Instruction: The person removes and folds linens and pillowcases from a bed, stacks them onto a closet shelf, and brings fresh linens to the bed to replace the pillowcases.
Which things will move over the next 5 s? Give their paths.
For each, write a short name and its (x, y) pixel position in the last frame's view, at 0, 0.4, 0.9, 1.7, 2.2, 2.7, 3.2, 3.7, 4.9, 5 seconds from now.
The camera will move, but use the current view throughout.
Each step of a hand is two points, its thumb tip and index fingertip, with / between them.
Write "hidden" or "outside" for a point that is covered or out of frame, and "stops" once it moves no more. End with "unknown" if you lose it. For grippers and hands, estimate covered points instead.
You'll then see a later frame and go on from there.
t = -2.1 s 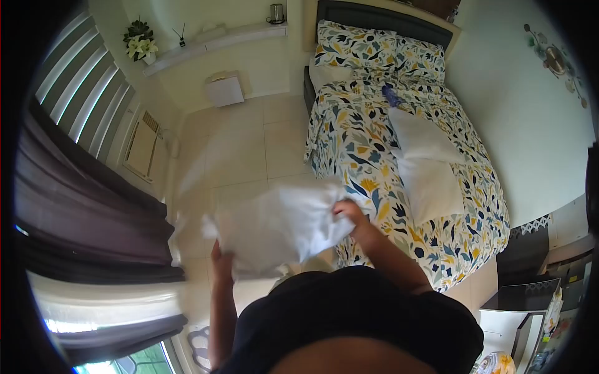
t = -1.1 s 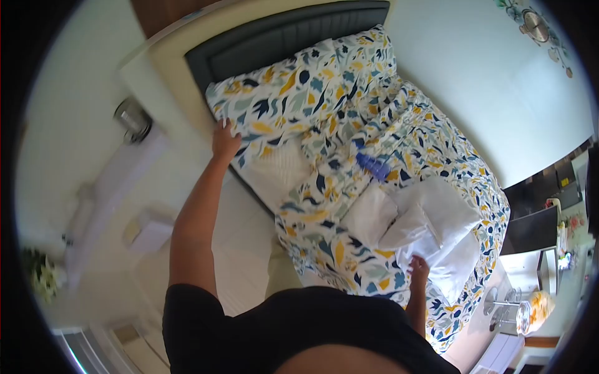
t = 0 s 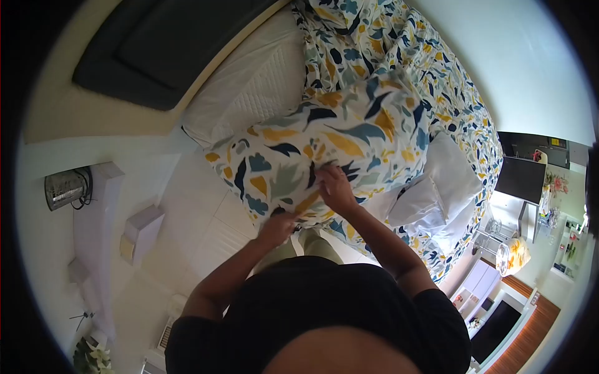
floral pillowcase: (318, 145) (316, 153) (322, 148) (376, 200) (472, 281) (406, 199) (459, 215) (359, 193) (275, 138) (281, 139)
large white pillow: hidden hidden hidden hidden hidden (376, 335) (453, 300) (445, 268) (424, 271) (415, 270)
left hand: (291, 228)/(301, 211) (282, 202)/(276, 172) (281, 204)/(276, 173) (452, 236)/(475, 213) unknown
right hand: (323, 185)/(319, 170) (368, 108)/(387, 102) (408, 101)/(411, 105) (440, 247)/(452, 233) outside (390, 354)/(391, 360) (413, 359)/(416, 359) (468, 308)/(468, 303) (462, 262)/(485, 249) (463, 274)/(480, 257)

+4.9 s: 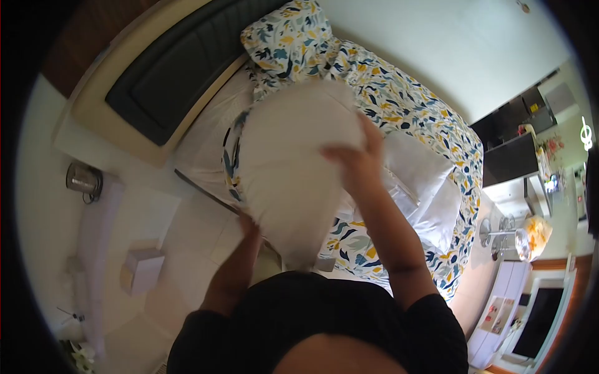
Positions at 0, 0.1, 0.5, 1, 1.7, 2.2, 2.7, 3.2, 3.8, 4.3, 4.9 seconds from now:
floral pillowcase: (234, 159) (241, 162) (288, 178) (280, 160) (259, 127) (236, 91) (308, 181) (255, 71) (201, 77) (205, 68) (252, 59)
large white pillow: (298, 168) (313, 190) (338, 219) (340, 224) (310, 179) (449, 214) (431, 191) stops
left hand: (259, 216)/(235, 214) (237, 218)/(218, 214) (277, 238)/(264, 210) (298, 163)/(303, 140) (203, 114)/(200, 113) (228, 69)/(233, 46) (298, 89)/(310, 68) (146, 76)/(149, 53) (168, 49)/(174, 29) (171, 57)/(187, 37) (186, 29)/(199, 15)
right hand: (337, 148)/(343, 118) (371, 178)/(377, 149) (366, 182)/(381, 161) (317, 200)/(331, 203) (423, 271)/(431, 265) (466, 242)/(473, 245) (384, 162)/(403, 114) (487, 91)/(483, 88) (294, 21)/(301, 16) outside outside

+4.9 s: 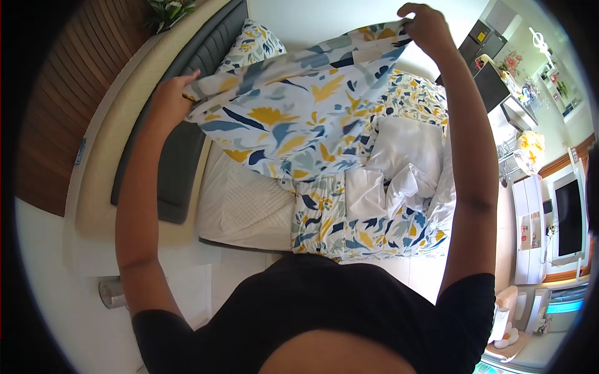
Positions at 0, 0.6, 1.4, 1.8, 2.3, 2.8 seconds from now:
floral pillowcase: (295, 112) (295, 100) (305, 46) (325, 208) (329, 77) (309, 166)
left hand: (194, 96)/(202, 77) (188, 65)/(200, 58) (175, 64)/(185, 52) (236, 206)/(241, 205) (183, 64)/(202, 36) (245, 234)/(253, 225)
right hand: (406, 18)/(402, 11) (380, 20)/(371, 20) (453, 33)/(444, 27) (386, 214)/(386, 216) (469, 73)/(467, 64) (383, 231)/(376, 222)

